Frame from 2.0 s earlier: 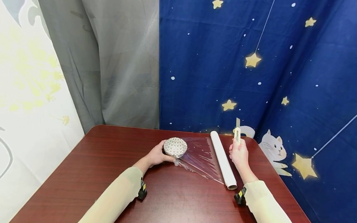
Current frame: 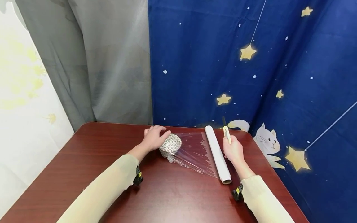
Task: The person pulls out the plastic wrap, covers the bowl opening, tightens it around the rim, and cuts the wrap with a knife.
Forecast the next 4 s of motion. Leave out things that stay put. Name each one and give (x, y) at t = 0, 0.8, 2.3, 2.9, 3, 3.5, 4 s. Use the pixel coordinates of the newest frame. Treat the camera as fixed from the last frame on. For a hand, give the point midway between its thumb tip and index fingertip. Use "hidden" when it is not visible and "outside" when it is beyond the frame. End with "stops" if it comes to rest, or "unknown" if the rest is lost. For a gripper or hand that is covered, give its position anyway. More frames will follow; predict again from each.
pale yellow utility knife: (228, 137) (217, 136) (211, 137) (208, 140) (208, 140) (206, 140) (201, 140)
left hand: (166, 130) (194, 128) (191, 134) (189, 134) (189, 134) (191, 134) (191, 137)
right hand: (223, 138) (214, 138) (209, 138) (205, 141) (205, 141) (203, 143) (199, 147)

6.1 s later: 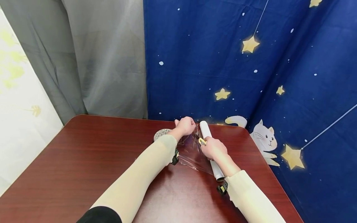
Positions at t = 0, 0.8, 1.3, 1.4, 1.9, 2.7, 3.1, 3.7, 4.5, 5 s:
pale yellow utility knife: (204, 143) (211, 161) (211, 160) (212, 162) (215, 173) (217, 182) (217, 183) (217, 185) (215, 174) (212, 162)
clear plastic wrap sheet: (190, 150) (189, 149) (189, 149) (189, 149) (188, 149) (188, 149) (188, 149) (187, 148) (184, 146) (184, 146)
left hand: (190, 128) (189, 123) (189, 121) (189, 121) (189, 120) (187, 119) (185, 118) (187, 117) (174, 115) (158, 126)
right hand: (201, 146) (207, 165) (207, 164) (209, 167) (217, 180) (219, 189) (220, 191) (220, 192) (213, 180) (210, 166)

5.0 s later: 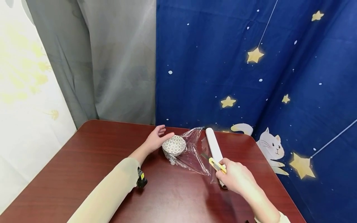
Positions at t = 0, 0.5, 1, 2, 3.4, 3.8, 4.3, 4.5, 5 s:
pale yellow utility knife: (219, 167) (218, 155) (222, 148) (225, 148) (239, 146) (239, 151) (238, 154) stops
left hand: (165, 130) (165, 148) stops
right hand: (216, 170) (214, 153) (217, 142) (220, 144) (238, 147) (238, 152) (238, 155) (238, 153) (196, 127)

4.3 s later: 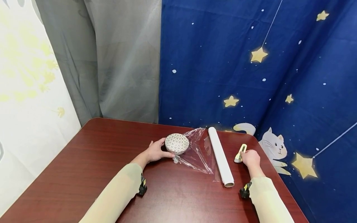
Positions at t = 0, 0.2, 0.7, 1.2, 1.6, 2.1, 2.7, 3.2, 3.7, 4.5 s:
clear plastic wrap sheet: (193, 150) (193, 150) (193, 150) (190, 153) (187, 153) (181, 149) (181, 149) (184, 151) (183, 150) (180, 148)
right hand: (240, 154) (241, 153) (199, 126) (187, 136) (180, 147) (179, 151) (180, 152) (187, 151) (184, 153) (185, 150)

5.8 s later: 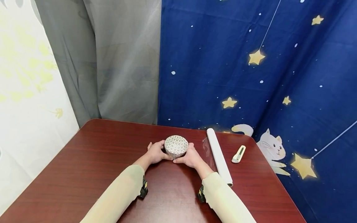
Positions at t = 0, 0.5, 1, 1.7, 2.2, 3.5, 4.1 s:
right hand: (176, 154) (178, 155) (180, 156) (183, 155) (184, 154) unknown

